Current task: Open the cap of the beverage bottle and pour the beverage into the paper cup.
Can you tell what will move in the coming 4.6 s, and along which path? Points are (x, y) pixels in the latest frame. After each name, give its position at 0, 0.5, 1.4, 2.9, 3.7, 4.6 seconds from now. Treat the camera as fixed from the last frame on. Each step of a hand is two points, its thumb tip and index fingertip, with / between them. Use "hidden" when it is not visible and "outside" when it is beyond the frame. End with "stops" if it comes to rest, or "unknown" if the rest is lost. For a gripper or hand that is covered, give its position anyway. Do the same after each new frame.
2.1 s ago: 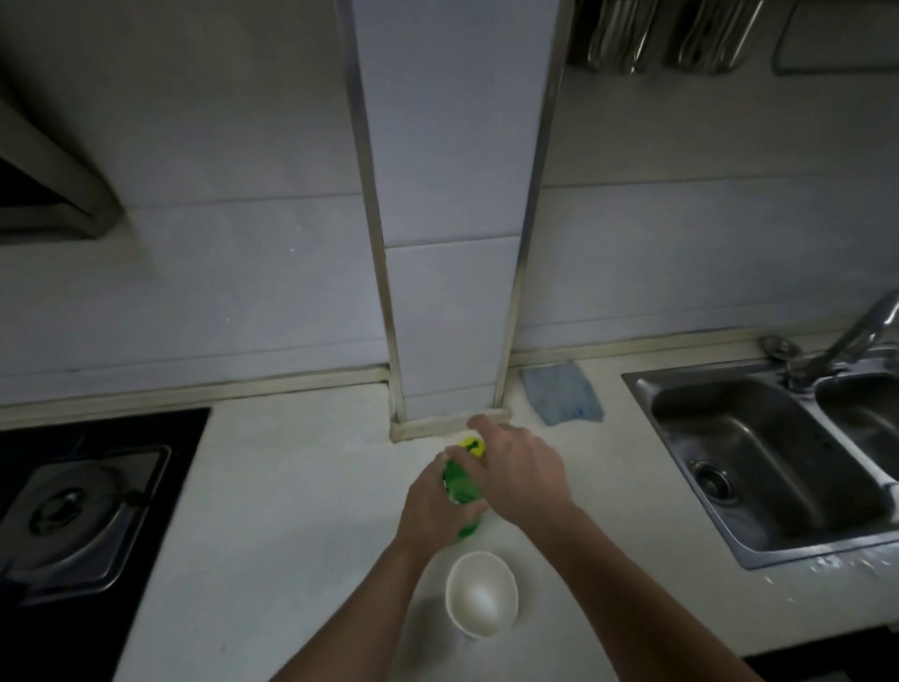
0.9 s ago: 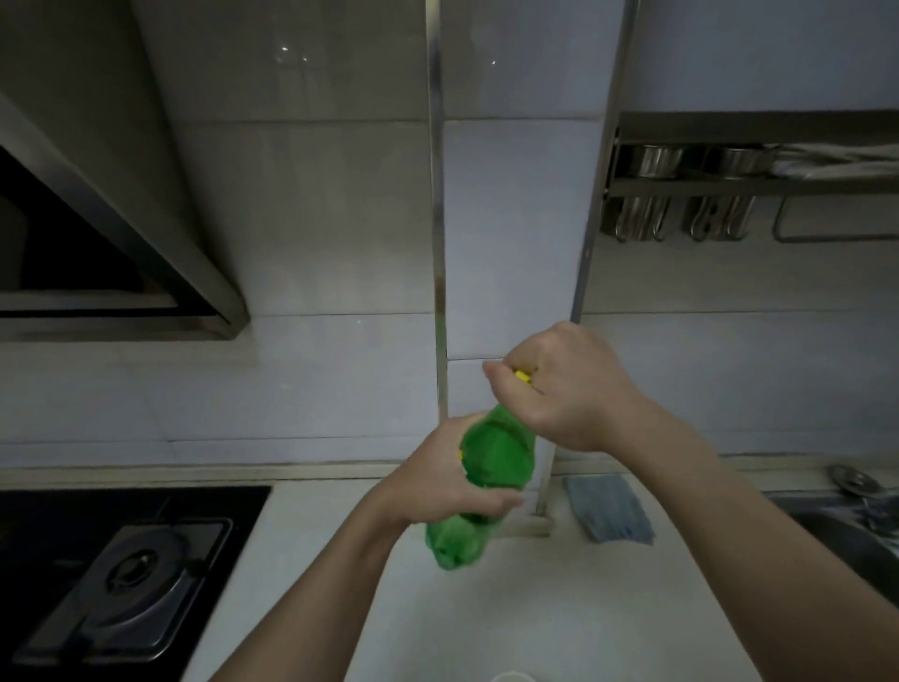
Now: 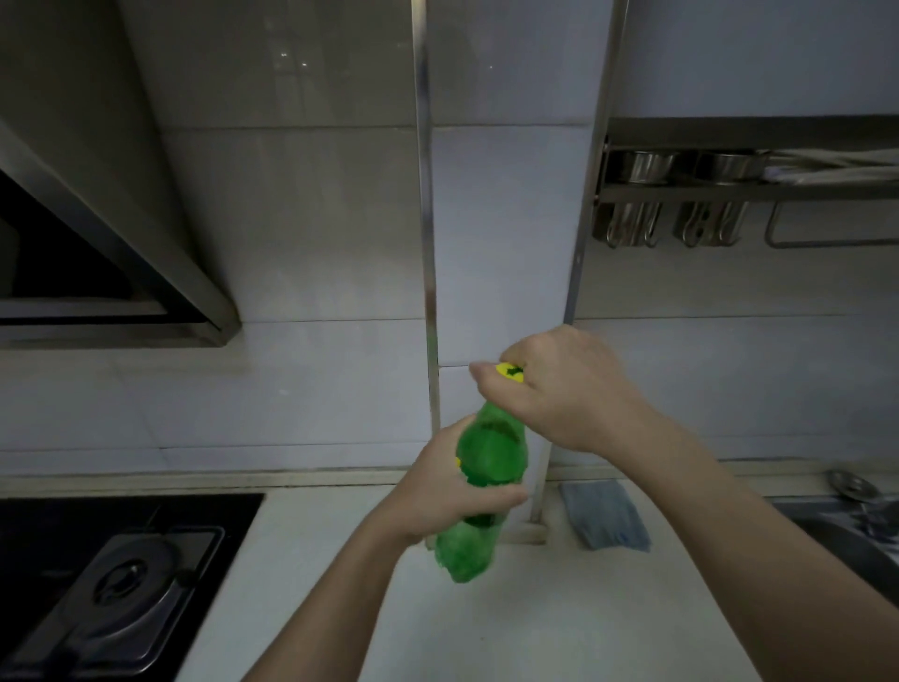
green plastic soda bottle: (483, 485) (459, 504) (442, 523) outside outside outside
yellow bottle cap: (510, 373) (502, 400) (495, 467) outside stops
left hand: (525, 496)/(512, 455) (501, 521)/(490, 478) (475, 549)/(459, 485) outside outside outside
right hand: (470, 364)/(539, 393) (462, 396)/(520, 424) (474, 467)/(465, 450) outside stops

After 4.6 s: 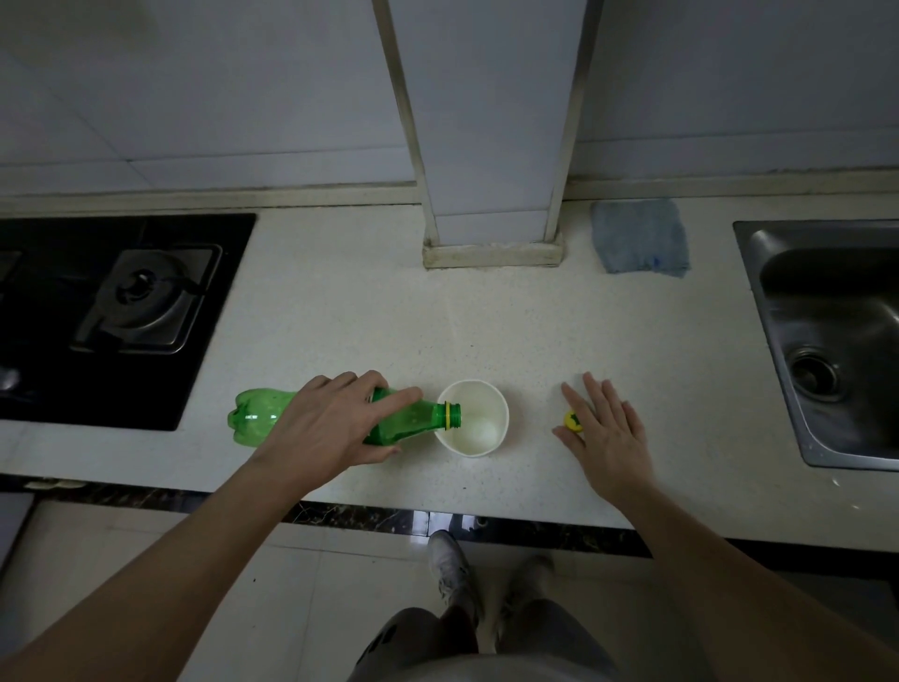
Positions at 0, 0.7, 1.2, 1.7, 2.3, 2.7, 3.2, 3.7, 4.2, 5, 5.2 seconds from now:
green plastic soda bottle: (337, 418) (335, 413) (334, 405) (338, 401) (333, 400) (332, 397) (332, 387) (333, 381) (339, 391) (385, 258) (382, 187)
yellow bottle cap: (573, 420) (573, 420) (573, 420) (573, 420) (573, 420) (573, 420) (573, 420) (573, 420) (578, 428) (477, 64) outside
left hand: (391, 455)/(408, 395) (385, 452)/(406, 390) (385, 445)/(408, 385) (387, 443)/(411, 382) (381, 443)/(405, 383) (378, 445)/(406, 385) (377, 434)/(410, 382) (381, 428)/(418, 380) (384, 441)/(413, 381) (441, 245)/(412, 154) (441, 160)/(413, 44)
right hand: (562, 428)/(572, 387) (561, 428)/(571, 387) (562, 429)/(571, 387) (562, 429)/(572, 386) (561, 428)/(572, 386) (562, 428)/(571, 387) (562, 427)/(572, 388) (562, 429)/(570, 389) (573, 447)/(581, 422) (469, 85)/(455, 48) outside

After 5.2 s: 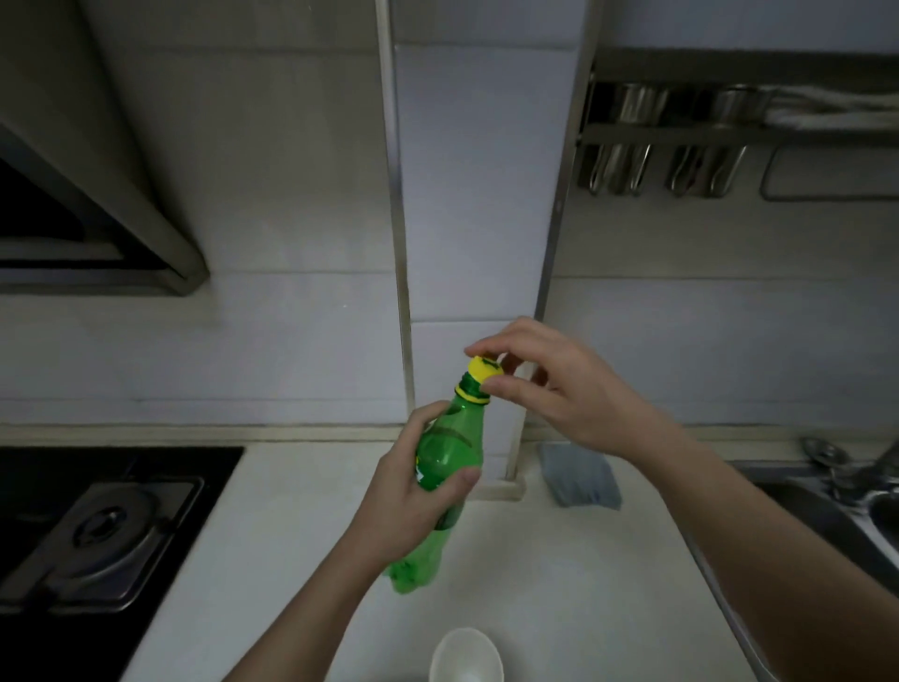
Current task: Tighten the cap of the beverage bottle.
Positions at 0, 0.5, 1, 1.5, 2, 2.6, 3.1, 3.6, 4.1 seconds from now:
green plastic soda bottle: (438, 489) (450, 455) (460, 435) (473, 424) (490, 427) (472, 396) (486, 425) (470, 384) (463, 375)
yellow bottle cap: (485, 370) (502, 331) (494, 300) (524, 292) (555, 271) (575, 276) (593, 280) (536, 257) (473, 246)
left hand: (475, 474)/(459, 413) (487, 434)/(491, 367) (500, 414)/(495, 350) (520, 404)/(518, 345) (547, 396)/(547, 328) (541, 379)/(528, 314) (548, 406)/(557, 336) (533, 363)/(506, 304) (508, 345)/(475, 293)
right hand: (486, 380)/(468, 352) (514, 337)/(473, 309) (498, 268)/(502, 290) (528, 284)/(504, 289) (535, 290)/(535, 287) (535, 245)/(596, 310) (540, 258)/(599, 295) (521, 225)/(553, 287) (482, 479)/(482, 437)

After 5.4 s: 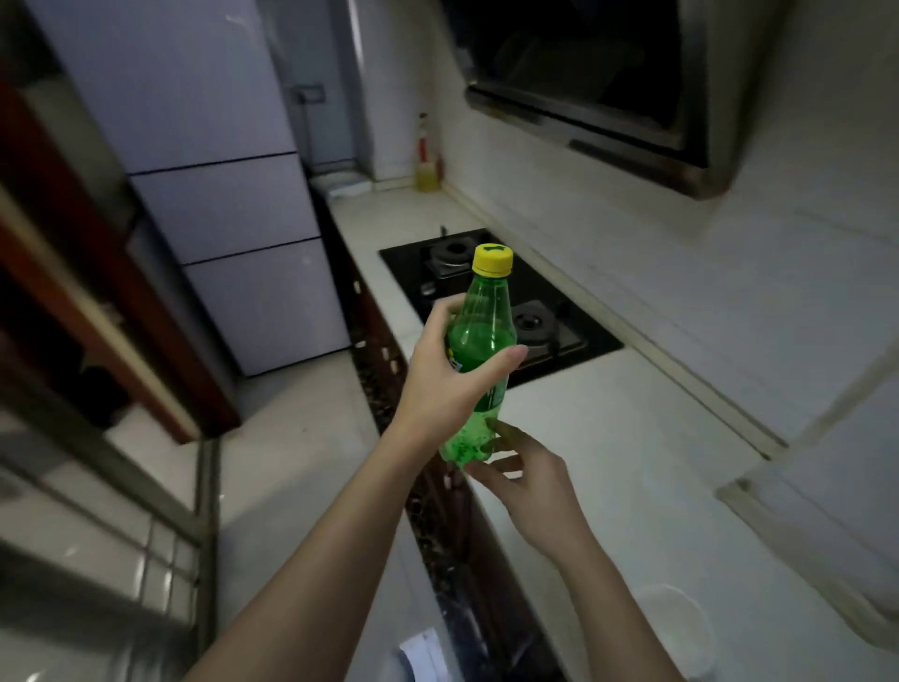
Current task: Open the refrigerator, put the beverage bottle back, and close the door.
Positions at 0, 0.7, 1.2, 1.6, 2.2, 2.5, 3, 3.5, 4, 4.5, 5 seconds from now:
green plastic soda bottle: (478, 366) (197, 304) (152, 241) (162, 204) (184, 164) (174, 155) (144, 145) (147, 133) (119, 105) (61, 51) (37, 50)
yellow bottle cap: (493, 259) (179, 219) (142, 179) (152, 152) (174, 124) (164, 117) (138, 111) (141, 104) (106, 76) (31, 8) (1, 7)
left hand: (524, 350)/(490, 309) (223, 286)/(194, 260) (174, 231)/(153, 210) (179, 193)/(162, 179) (199, 154)/(182, 144) (185, 146)/(171, 136) (155, 136)/(143, 128) (158, 127)/(144, 118) (130, 98)/(111, 88) (71, 40)/(50, 30) (46, 37)/(25, 29)
right hand: (465, 460)/(477, 425) (231, 392)/(233, 363) (184, 317)/(189, 296) (186, 269)/(189, 258) (205, 219)/(202, 212) (189, 202)/(190, 196) (158, 187)/(163, 184) (163, 175)/(164, 172) (137, 148)/(136, 139) (96, 109)/(88, 97) (57, 60)/(57, 65)

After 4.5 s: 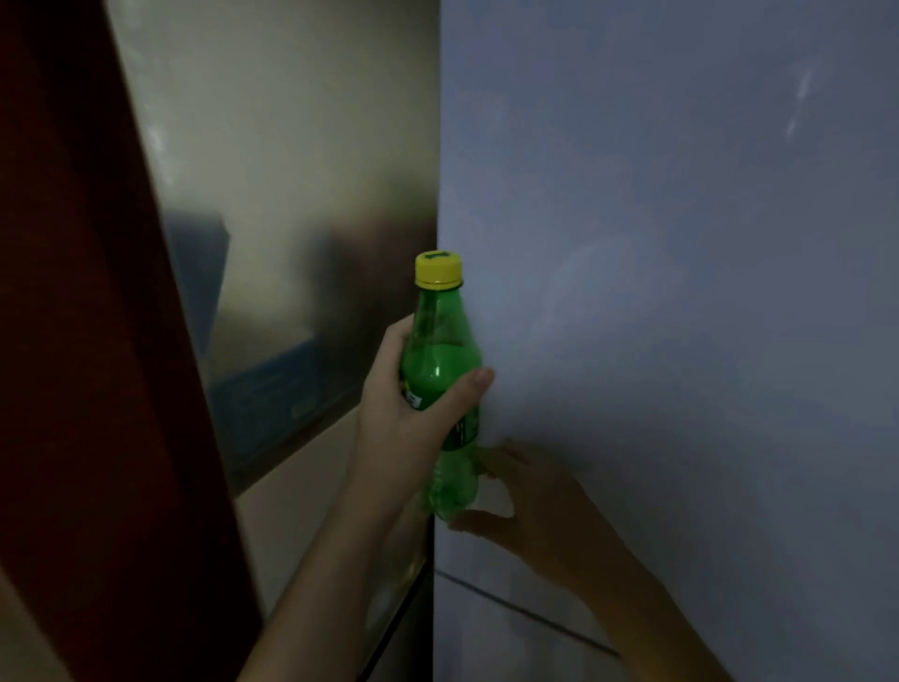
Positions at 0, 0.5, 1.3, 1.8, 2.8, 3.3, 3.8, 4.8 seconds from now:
green plastic soda bottle: (444, 397) (370, 403) (312, 457) (248, 559) hidden hidden outside (655, 329)
yellow bottle cap: (438, 269) (344, 259) (283, 312) (198, 376) hidden hidden outside (682, 228)
white upper refrigerator door: (667, 323) (667, 323) (578, 317) (563, 350) hidden hidden outside outside
left hand: (495, 373)/(456, 326) (420, 366)/(384, 326) (355, 434)/(342, 377) (332, 518)/(301, 438) unknown
right hand: (447, 523)/(456, 461) (441, 366)/(439, 368) (415, 398)/(445, 376) (371, 454)/(399, 437) unknown

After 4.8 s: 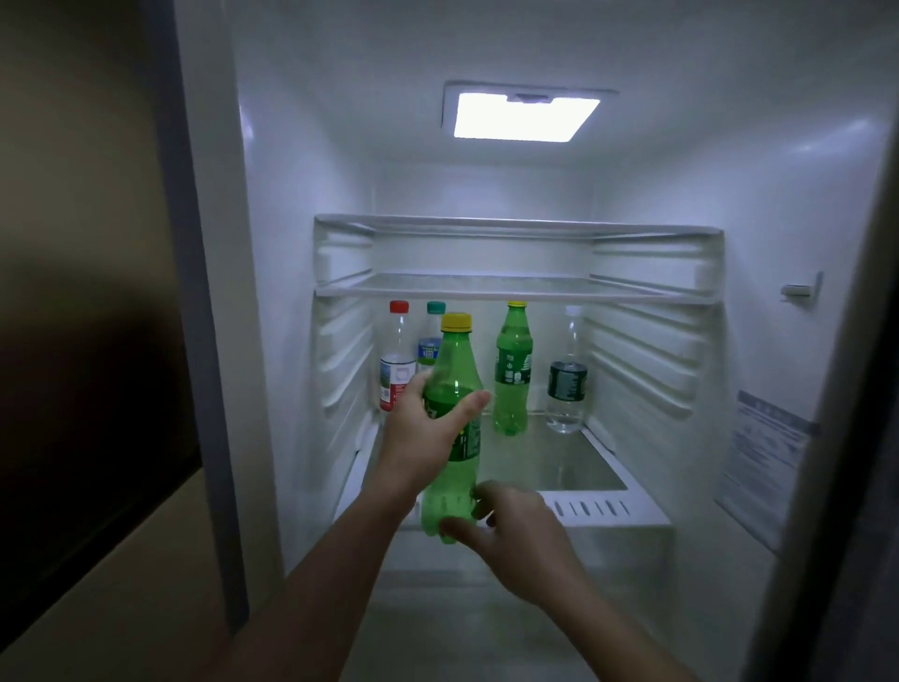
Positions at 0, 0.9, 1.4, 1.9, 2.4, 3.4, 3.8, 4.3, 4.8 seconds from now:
green plastic soda bottle: (452, 433) (419, 380) stops
yellow bottle cap: (457, 322) (422, 307) stops
white upper refrigerator door: (864, 562) (864, 562) (864, 562) (864, 562) (864, 562) (864, 562) (864, 562) (864, 562) outside
left hand: (491, 394)/(458, 379) (442, 359)/(418, 350) (440, 393)/(383, 369) (439, 486)/(415, 449) (517, 626)/(489, 550) unknown
right hand: (437, 522)/(464, 513) (409, 447)/(427, 433) (409, 465)/(434, 436) (458, 488)/(474, 459) (528, 623)/(547, 558) unknown

